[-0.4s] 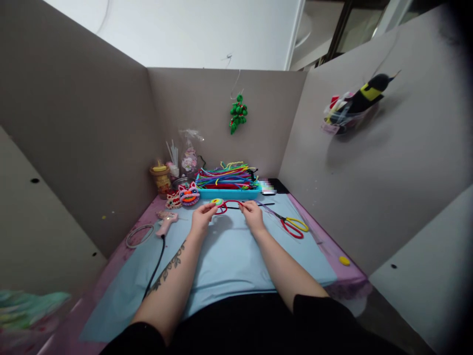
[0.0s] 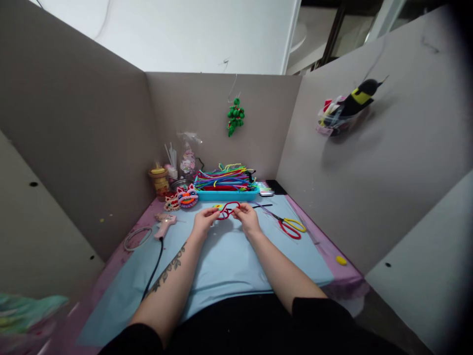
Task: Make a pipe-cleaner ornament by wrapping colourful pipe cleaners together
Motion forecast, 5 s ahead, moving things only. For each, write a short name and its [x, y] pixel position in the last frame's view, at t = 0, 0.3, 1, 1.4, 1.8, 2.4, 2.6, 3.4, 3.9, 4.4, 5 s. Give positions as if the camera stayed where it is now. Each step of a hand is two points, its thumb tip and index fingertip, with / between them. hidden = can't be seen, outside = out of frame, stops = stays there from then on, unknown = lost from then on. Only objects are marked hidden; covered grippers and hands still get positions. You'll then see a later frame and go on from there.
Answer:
left hand: [222, 212]/[219, 209] [223, 213]/[221, 210] [223, 212]/[221, 209] [223, 213]/[222, 210] [222, 212]/[220, 209] [226, 217]/[225, 214] [226, 217]/[226, 214] [213, 205]/[222, 205] [216, 208]/[217, 203] [225, 216]/[224, 208] [222, 213]/[222, 206]
right hand: [234, 208]/[237, 208] [231, 211]/[233, 210] [227, 213]/[226, 213] [231, 211]/[231, 212] [231, 212]/[233, 211] [234, 210]/[233, 210] [236, 210]/[234, 209] [228, 218]/[226, 211] [219, 230]/[213, 232] [232, 212]/[229, 207] [231, 213]/[228, 214]

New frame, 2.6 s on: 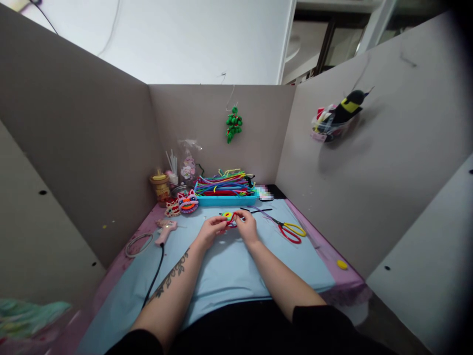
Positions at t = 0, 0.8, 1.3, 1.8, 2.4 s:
multicoloured pipe-cleaner ornament with red loop: [229, 218] [222, 213] [219, 212] [223, 215] [223, 215]
left hand: [227, 222]/[227, 219] [213, 211]/[223, 210] [217, 213]/[217, 208] [226, 221]/[225, 214] [223, 218]/[223, 212]
right hand: [236, 215]/[234, 214] [229, 223]/[227, 216] [220, 235]/[214, 237] [232, 217]/[229, 212] [231, 218]/[228, 219]

